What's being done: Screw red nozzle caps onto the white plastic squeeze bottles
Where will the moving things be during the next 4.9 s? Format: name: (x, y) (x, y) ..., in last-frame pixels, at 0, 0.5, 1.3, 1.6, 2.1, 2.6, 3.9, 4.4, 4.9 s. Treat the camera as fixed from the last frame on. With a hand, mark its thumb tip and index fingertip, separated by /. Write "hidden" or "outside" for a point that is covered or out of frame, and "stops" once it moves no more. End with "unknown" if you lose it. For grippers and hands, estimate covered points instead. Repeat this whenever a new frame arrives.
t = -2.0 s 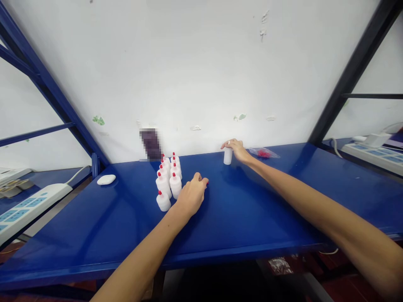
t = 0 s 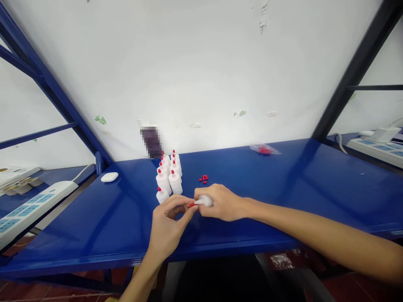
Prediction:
stack of white nozzle lids: (206, 201) (208, 206) (214, 203) (213, 201) (213, 205) (214, 221) (214, 202) (217, 206) (215, 189)
white nozzle lid: hidden hidden hidden (158, 183) (161, 192) (161, 192) (161, 192) (161, 192) hidden
small red cap: (191, 205) (196, 210) (161, 189) (148, 181) (158, 186) (158, 186) (158, 186) (158, 186) hidden
small red cap: hidden hidden hidden hidden hidden hidden (204, 191) (176, 183) (151, 177)
left hand: (197, 208)/(196, 205) (200, 213)/(201, 211) (209, 208)/(213, 206) (156, 184)/(155, 182) (155, 186)/(155, 179) (198, 183)/(198, 180) (208, 195)/(207, 193) (213, 202)/(211, 199) (154, 180)/(152, 179)
right hand: (199, 210)/(198, 208) (199, 217)/(204, 214) (201, 208)/(216, 212) (203, 189)/(208, 206) (203, 199)/(210, 213) (203, 236)/(214, 228) (204, 187)/(213, 209) (204, 194)/(212, 211) (207, 176)/(213, 190)

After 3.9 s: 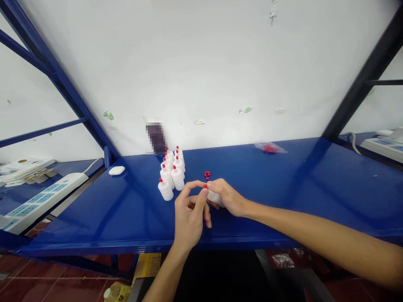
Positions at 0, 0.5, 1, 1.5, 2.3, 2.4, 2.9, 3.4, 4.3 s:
stack of white nozzle lids: (215, 197) (217, 201) (216, 185) (215, 186) (213, 188) (212, 189) (212, 202) (214, 187) hidden
white nozzle lid: hidden hidden hidden hidden hidden hidden hidden (193, 201) (179, 194)
small red cap: (205, 186) (178, 178) (154, 171) (157, 174) stops
small red cap: hidden hidden hidden hidden (199, 195) (199, 196) hidden hidden (177, 188)
left hand: (209, 190)/(208, 188) (214, 197)/(212, 194) (157, 174)/(155, 173) (142, 181)/(147, 185) (198, 199)/(201, 197) (199, 200)/(201, 199) (202, 206)/(205, 207) (190, 201)/(187, 205) (195, 217)/(193, 203)
right hand: (205, 182)/(213, 204) (205, 189)/(213, 206) (209, 172)/(215, 186) (209, 178)/(210, 176) (198, 193)/(200, 200) (198, 195)/(199, 200) (198, 205)/(212, 209) (202, 188)/(200, 182) (211, 178)/(211, 177)

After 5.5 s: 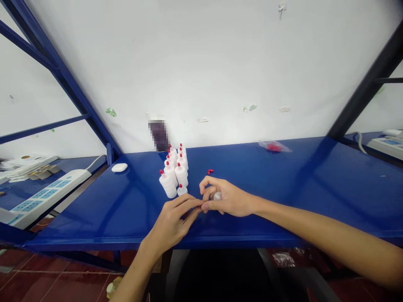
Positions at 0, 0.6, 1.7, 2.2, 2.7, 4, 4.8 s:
small red cap: hidden hidden hidden hidden (219, 176) (207, 203) (204, 201)
left hand: (198, 210)/(207, 206) (205, 211)/(211, 209) (180, 186)/(180, 182) (187, 191)/(188, 186) (209, 211)/(209, 214) (207, 205)/(208, 203) (205, 207)/(206, 210)
right hand: (201, 208)/(204, 196) (204, 212)/(197, 197) (215, 176)/(210, 172) (215, 174)/(208, 172) (223, 179)/(218, 173) (210, 212)/(199, 194) (203, 204)/(199, 200)

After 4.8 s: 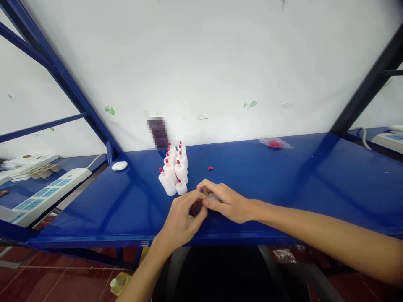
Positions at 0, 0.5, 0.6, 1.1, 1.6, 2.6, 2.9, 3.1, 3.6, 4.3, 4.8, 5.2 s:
stack of white nozzle lids: (213, 198) (216, 200) hidden hidden hidden hidden (218, 179) (215, 188) (219, 196) (223, 194) hidden hidden
white nozzle lid: hidden hidden (210, 197) (181, 181) (182, 183) (182, 183) (180, 183) (180, 183) (180, 183) (180, 183) (180, 183) hidden
white nozzle lid: hidden hidden hidden hidden hidden hidden hidden hidden hidden hidden (216, 188) (179, 175)
small red cap: (204, 199) (201, 197) (201, 197) (175, 176) (180, 176) (180, 176) (178, 177) (178, 177) (178, 177) (178, 177) (178, 177) hidden
small red cap: hidden hidden hidden hidden hidden hidden (205, 180) (206, 184) (211, 196) (208, 192) (206, 189) (175, 170)
left hand: (205, 204)/(206, 207) (208, 208)/(212, 208) (202, 201)/(204, 201) (177, 180)/(175, 178) (181, 183)/(178, 176) (179, 179)/(178, 178) (190, 191)/(190, 187) (199, 200)/(201, 191) (213, 198)/(214, 193) (218, 199)/(220, 195) (205, 192)/(207, 188) (172, 174)/(172, 170)
right hand: (202, 201)/(199, 197) (208, 207)/(201, 197) (205, 198)/(202, 188) (219, 168)/(217, 169) (214, 169)/(213, 168) (215, 171)/(213, 170) (205, 183)/(205, 183) (199, 195)/(201, 194) (207, 206)/(210, 204) (214, 198)/(214, 191) (211, 193)/(208, 177) (216, 169)/(210, 164)

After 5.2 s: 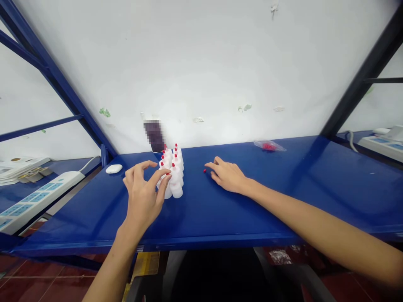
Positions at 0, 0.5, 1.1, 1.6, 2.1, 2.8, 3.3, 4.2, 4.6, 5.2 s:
small red cap: (205, 171) (205, 171) (205, 171) (205, 171) (205, 171) (201, 181) (199, 187) (195, 193) (191, 193) (185, 193)
left hand: (167, 177)/(167, 173) (168, 179)/(171, 170) (170, 189)/(175, 182) (211, 214)/(207, 223) (209, 212)/(209, 217) (210, 207)/(205, 197) (196, 200)/(199, 198) (200, 200)/(202, 201) (201, 202)/(203, 205) (200, 201)/(203, 204)
right hand: (212, 172)/(206, 167) (209, 173)/(205, 170) (206, 178)/(201, 175) (207, 179)/(202, 170) (209, 178)/(207, 169) (199, 179)/(200, 181) (201, 189)/(201, 186) (199, 203)/(195, 197) (200, 202)/(207, 205) (202, 203)/(207, 200)

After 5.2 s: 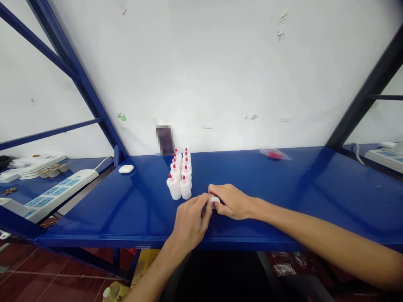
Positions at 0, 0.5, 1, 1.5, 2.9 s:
white nozzle lid: (214, 200) (198, 198) (194, 196) (184, 166) hidden
small red cap: (204, 189) (201, 188) (203, 192) (183, 159) hidden
left hand: (209, 202)/(212, 205) (198, 198)/(203, 199) (202, 198)/(203, 205) (152, 181)/(157, 182) (164, 182)/(160, 198)
right hand: (211, 204)/(216, 201) (201, 187)/(206, 199) (206, 194)/(203, 198) (189, 166)/(192, 168) (238, 173)/(242, 179)

